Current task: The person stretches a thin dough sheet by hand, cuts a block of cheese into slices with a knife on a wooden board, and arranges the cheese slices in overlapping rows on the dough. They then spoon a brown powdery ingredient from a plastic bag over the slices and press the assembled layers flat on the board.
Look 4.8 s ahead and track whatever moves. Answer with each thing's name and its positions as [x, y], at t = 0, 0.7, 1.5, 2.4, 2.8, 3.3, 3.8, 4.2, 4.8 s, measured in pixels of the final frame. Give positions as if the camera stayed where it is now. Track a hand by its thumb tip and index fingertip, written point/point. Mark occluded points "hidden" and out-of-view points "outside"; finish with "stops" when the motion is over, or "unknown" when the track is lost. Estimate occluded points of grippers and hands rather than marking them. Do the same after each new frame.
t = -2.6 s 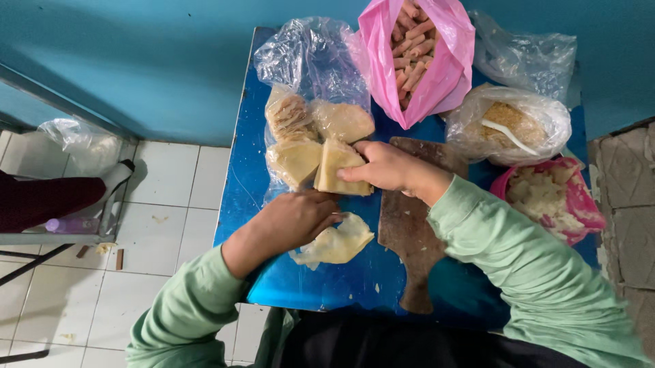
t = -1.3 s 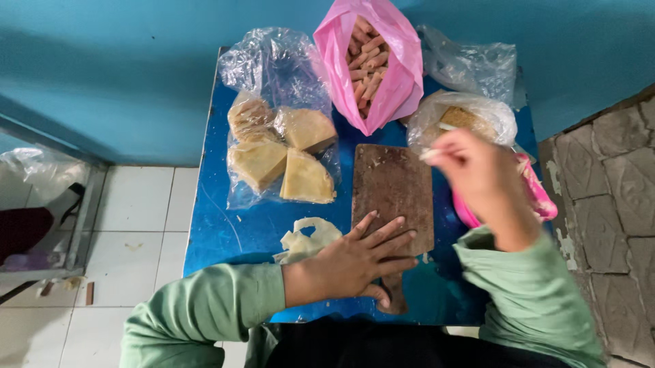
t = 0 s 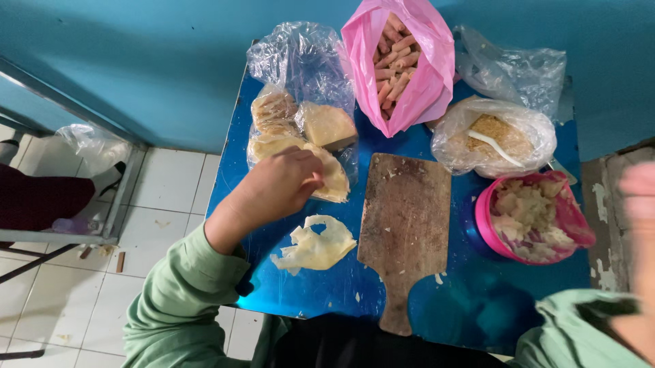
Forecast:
thin stack of yellow wrappers: [322, 169] [356, 163] [397, 206] [377, 179] [382, 179] [406, 195] [395, 199] [381, 182] [408, 204]
wooden cutting board: [404, 225] [410, 233] [408, 242] stops
thin triangular yellow wrapper: hidden hidden hidden hidden hidden hidden [470, 176] [417, 195] hidden
left hand: [317, 185]/[318, 176] [339, 184]/[358, 161] [379, 191]/[408, 190] [370, 200]/[369, 160] [368, 208]/[369, 159] [388, 220]/[398, 178] [375, 210]/[387, 175] [366, 202]/[367, 164] [389, 223]/[401, 186]
right hand: [577, 202]/[600, 177] [377, 293]/[355, 250] [400, 222]/[405, 208] [427, 193]/[431, 191] [409, 214]/[408, 203] [404, 219]/[405, 206] [485, 178]/[481, 175] [419, 219]/[419, 210] [408, 225]/[408, 212]

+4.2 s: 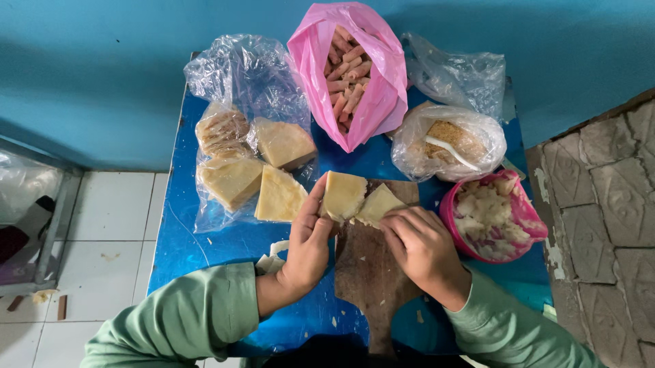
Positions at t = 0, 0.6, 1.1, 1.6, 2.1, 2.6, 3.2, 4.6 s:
thin stack of yellow wrappers: [344, 195] [373, 215] [375, 216] [358, 209] [350, 200] [353, 202] [365, 210] [349, 203]
thin triangular yellow wrapper: [381, 205] hidden hidden [390, 221] hidden hidden hidden hidden
thin triangular yellow wrapper: hidden hidden hidden [435, 195] [378, 218] [379, 230] [375, 237] hidden
left hand: [331, 217]/[328, 177] [356, 237]/[365, 197] [362, 241]/[365, 198] [343, 224]/[347, 188] [336, 230]/[335, 178] [338, 227]/[335, 181] [346, 232]/[351, 184] [339, 223]/[326, 176]
right hand: [386, 230]/[385, 222] [375, 238]/[374, 225] [371, 250]/[372, 231] [454, 193]/[453, 185] [377, 241]/[383, 235] [391, 220]/[393, 212] [384, 228]/[391, 214] [383, 259]/[382, 251]

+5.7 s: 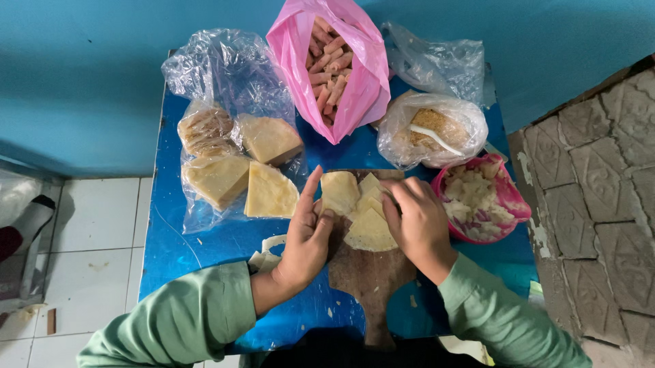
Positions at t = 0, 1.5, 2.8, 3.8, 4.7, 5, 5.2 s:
thin stack of yellow wrappers: [340, 192] [343, 194] [342, 199] [367, 218] [369, 219] [362, 222] [348, 206]
thin triangular yellow wrapper: hidden hidden hidden hidden hidden [386, 232] [421, 227]
left hand: [332, 215]/[318, 169] [336, 214]/[322, 171] [329, 214]/[311, 170] [354, 243]/[345, 183] [357, 248]/[345, 190] [355, 237]/[337, 184] [338, 223]/[316, 179]
right hand: [383, 199]/[384, 189] [379, 220]/[390, 215] [386, 233]/[389, 227] [376, 237]/[374, 227] [364, 257]/[370, 238] [394, 240]/[393, 231] [435, 226]/[440, 217]

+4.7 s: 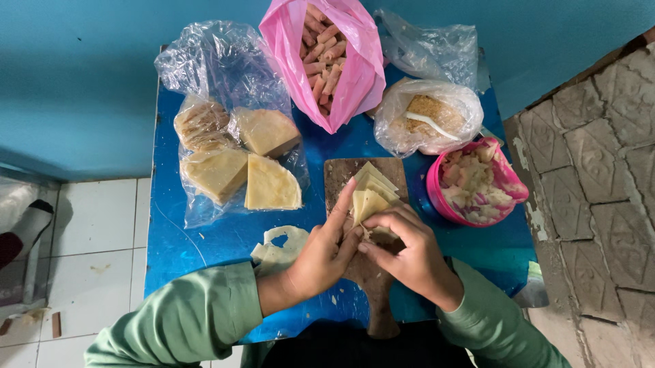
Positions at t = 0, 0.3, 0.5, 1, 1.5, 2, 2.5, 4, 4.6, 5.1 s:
thin stack of yellow wrappers: [368, 206] [362, 209] [348, 194] [347, 198] [368, 217] [375, 223] [370, 244] hidden hidden hidden
thin triangular yellow wrapper: hidden [386, 219] [421, 212] [372, 221] hidden hidden hidden hidden hidden hidden
thin triangular yellow wrapper: hidden hidden hidden hidden hidden hidden [400, 233] [375, 248] stops
left hand: [358, 235]/[344, 178] [356, 225]/[336, 172] [339, 212]/[315, 169] [327, 216]/[319, 167] [344, 243]/[339, 180] [359, 255]/[344, 180] [358, 261]/[338, 186] [353, 256]/[341, 199] [252, 207]/[271, 191] [276, 182]/[279, 177]
right hand: [365, 243]/[371, 224] [395, 226]/[393, 217] [434, 210]/[439, 202] [377, 245]/[375, 233] [366, 248]/[370, 230] [384, 245]/[381, 234] [418, 228]/[414, 224] [386, 241]/[398, 213] [411, 229]/[424, 210] [425, 222]/[435, 207]

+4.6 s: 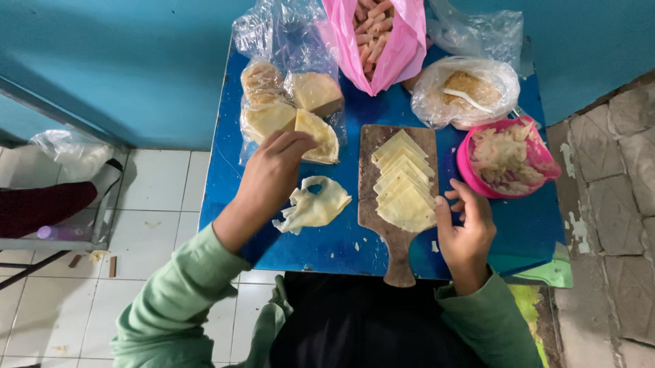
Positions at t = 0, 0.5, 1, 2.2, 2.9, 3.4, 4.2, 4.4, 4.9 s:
thin triangular yellow wrapper: hidden hidden [372, 163] [402, 219] [402, 219] hidden hidden hidden hidden
thin triangular yellow wrapper: hidden hidden hidden hidden [315, 118] [404, 233] stops
small ragged wrapper piece: hidden hidden hidden hidden [342, 150] [340, 169] stops
left hand: [297, 158]/[315, 144] [319, 142]/[322, 139] [365, 163]/[369, 148] [311, 147]/[330, 127] [330, 149]/[324, 141] [395, 236]/[385, 200] [389, 242]/[379, 215] [385, 240]/[375, 214] [325, 158]/[331, 139]
right hand: [439, 200]/[454, 181] [454, 197]/[466, 183] [433, 209]/[439, 189] [438, 205]/[444, 197] [435, 210]/[440, 196] [422, 239]/[420, 235] [417, 236]/[421, 228] [419, 237]/[424, 229] [487, 213]/[514, 170]

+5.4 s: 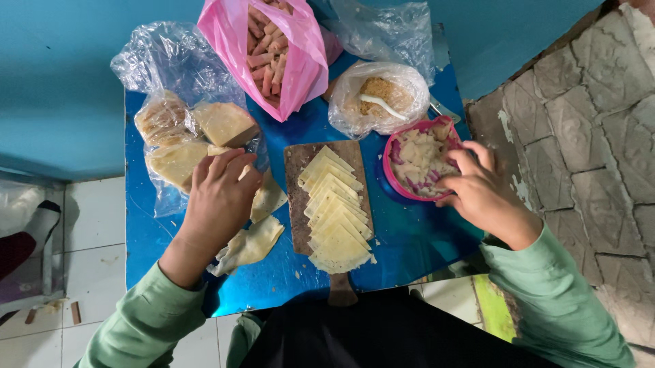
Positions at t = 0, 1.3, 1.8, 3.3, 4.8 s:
left hand: [254, 186]/[257, 178] [274, 185]/[264, 173] [229, 164]/[220, 143] [321, 231]/[312, 188] [322, 229]/[315, 219]
right hand: [446, 202]/[440, 188] [435, 206]/[437, 192] [428, 207]/[432, 191] [368, 243]/[340, 228] [352, 236]/[358, 201]

